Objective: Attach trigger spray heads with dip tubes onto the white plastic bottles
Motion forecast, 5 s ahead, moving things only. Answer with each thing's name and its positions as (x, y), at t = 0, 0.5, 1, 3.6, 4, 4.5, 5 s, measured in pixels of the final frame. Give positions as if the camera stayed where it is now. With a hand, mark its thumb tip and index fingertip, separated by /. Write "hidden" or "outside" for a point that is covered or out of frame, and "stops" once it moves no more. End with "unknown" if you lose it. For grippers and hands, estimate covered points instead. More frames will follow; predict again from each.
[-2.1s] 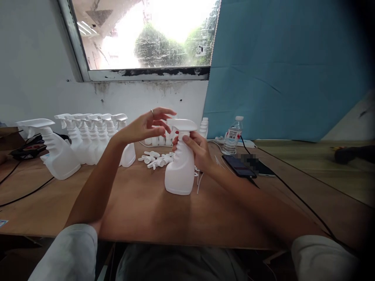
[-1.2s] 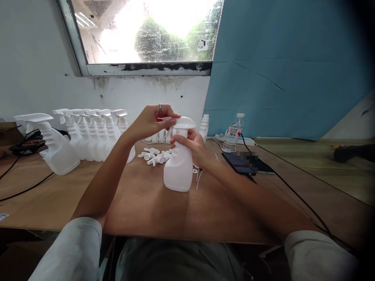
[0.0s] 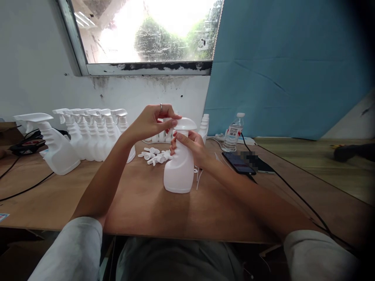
white plastic bottle: (179, 169) (180, 169) (180, 168) (66, 156) stops
white trigger spray head: (184, 124) (184, 125) (184, 124) (43, 121) stops
white trigger spray head: hidden hidden hidden (162, 158) (167, 165) (177, 185) (178, 185)
left hand: (179, 123)/(174, 124) (180, 123)/(173, 124) (171, 119)/(178, 126) (162, 164)/(163, 156) (168, 167)/(168, 160) (178, 184)/(182, 179) (179, 188)/(184, 178)
right hand: (180, 135)/(176, 136) (178, 135)/(176, 136) (178, 141)/(175, 140) (204, 161)/(202, 164) (208, 162)/(204, 165) (210, 168)/(204, 170) (210, 169)/(207, 171)

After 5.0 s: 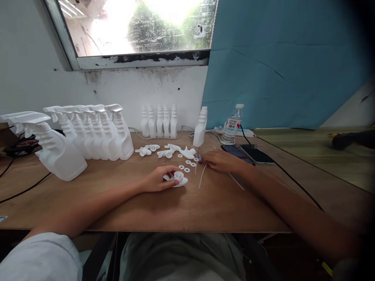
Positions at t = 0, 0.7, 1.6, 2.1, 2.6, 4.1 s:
thin translucent dip tube: (203, 174) (227, 125) (222, 145) (224, 150) (189, 140) hidden
small white ring gasket: (187, 170) (187, 170) (187, 170) (187, 170) (187, 170) (179, 175)
left hand: (178, 183)/(183, 173) (178, 184)/(180, 178) stops
right hand: (210, 162)/(206, 164) (206, 146)/(208, 145) (190, 165)/(187, 163) (190, 167)/(186, 168) (199, 155)/(195, 150) (184, 181)/(180, 178)

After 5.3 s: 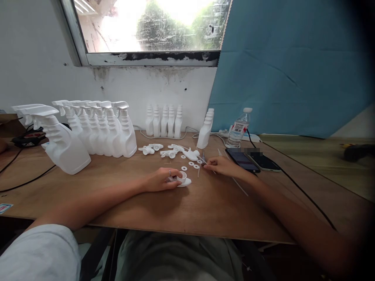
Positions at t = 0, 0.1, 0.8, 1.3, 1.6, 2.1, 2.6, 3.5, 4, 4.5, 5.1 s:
white plastic bottle: (205, 130) (205, 130) (205, 130) (205, 130) (205, 130) (205, 130) (206, 130) (188, 124) (191, 151) (191, 166) (181, 166)
white trigger spray head: (182, 180) (182, 180) (183, 180) (182, 180) (182, 180) (186, 166) (265, 124) (325, 112) (286, 80) (201, 118) (190, 118)
thin translucent dip tube: (205, 161) (204, 156) (228, 155) (211, 140) (216, 152) (184, 125) (236, 113) (238, 114) (233, 115) hidden hidden
left hand: (180, 184)/(181, 180) (180, 184)/(180, 179) (180, 185)/(185, 173) (180, 185)/(184, 173) (181, 185)/(185, 175) (189, 161)/(183, 153) (213, 132)/(201, 126) (185, 133)/(183, 122) (183, 163)/(187, 147) (174, 174)/(187, 159) (188, 117)/(187, 118)
right hand: (202, 167)/(211, 170) (201, 161)/(205, 165) (188, 173)/(187, 173) (182, 171)/(184, 174) (182, 174)/(186, 178) (193, 172)/(184, 162) (255, 131)/(266, 121) (311, 119)/(312, 112) (249, 103)/(252, 101) (197, 129)/(197, 127) (191, 125)/(181, 129)

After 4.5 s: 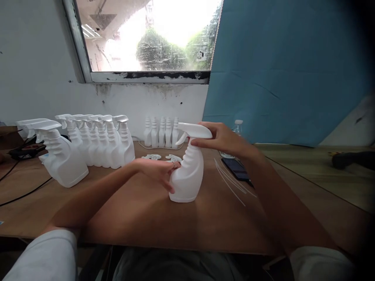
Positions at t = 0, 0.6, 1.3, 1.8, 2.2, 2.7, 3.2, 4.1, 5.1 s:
white plastic bottle: (187, 176) (178, 177) (178, 177) (178, 177) (178, 177) (180, 177) (176, 180) (81, 162) (82, 164)
white trigger spray head: (195, 132) (185, 132) (184, 134) (183, 133) (184, 134) (180, 133) (176, 135) (64, 127) (64, 128)
left hand: (172, 185)/(184, 169) (183, 132)/(182, 133) (182, 133)/(175, 134) (182, 132)/(174, 134) (181, 133)/(174, 134) (160, 133)/(172, 141) (171, 192)/(171, 177) (87, 179)/(67, 190) (180, 178)/(179, 177)
right hand: (192, 142)/(191, 140) (185, 139)/(177, 142) (177, 145)/(174, 145) (183, 142)/(175, 143) (178, 144)/(175, 143) (174, 146)/(170, 149) (171, 152)/(163, 148) (201, 172)/(197, 172) (198, 178)/(196, 181)

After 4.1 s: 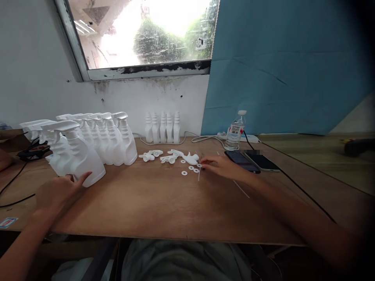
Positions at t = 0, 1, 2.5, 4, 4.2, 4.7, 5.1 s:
white trigger spray head: (169, 159) (169, 159) (173, 161) (181, 183) stops
small white ring gasket: (196, 170) (196, 170) (196, 170) (184, 180) (184, 181) hidden hidden
left hand: (91, 177)/(73, 188) (182, 172)/(181, 171) (174, 165)/(176, 159) (185, 190)/(188, 181) (185, 191)/(187, 176) (184, 190)/(186, 186) (184, 190)/(186, 187)
right hand: (202, 165)/(199, 165) (200, 171)/(199, 174) (201, 168)/(198, 169) (192, 184)/(186, 184) (192, 185)/(187, 183) (191, 187)/(183, 185) (192, 187)/(184, 186)

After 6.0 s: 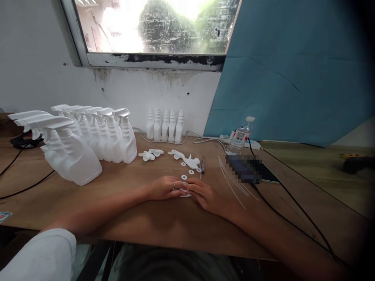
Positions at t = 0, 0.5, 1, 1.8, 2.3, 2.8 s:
thin translucent dip tube: (202, 171) (200, 180) (200, 177) (189, 157) (208, 153) (200, 151)
right hand: (192, 193)/(183, 190) (203, 174)/(199, 167) (203, 179)/(198, 179) (192, 182)/(192, 182) (189, 183)/(188, 183) (185, 181)/(189, 185)

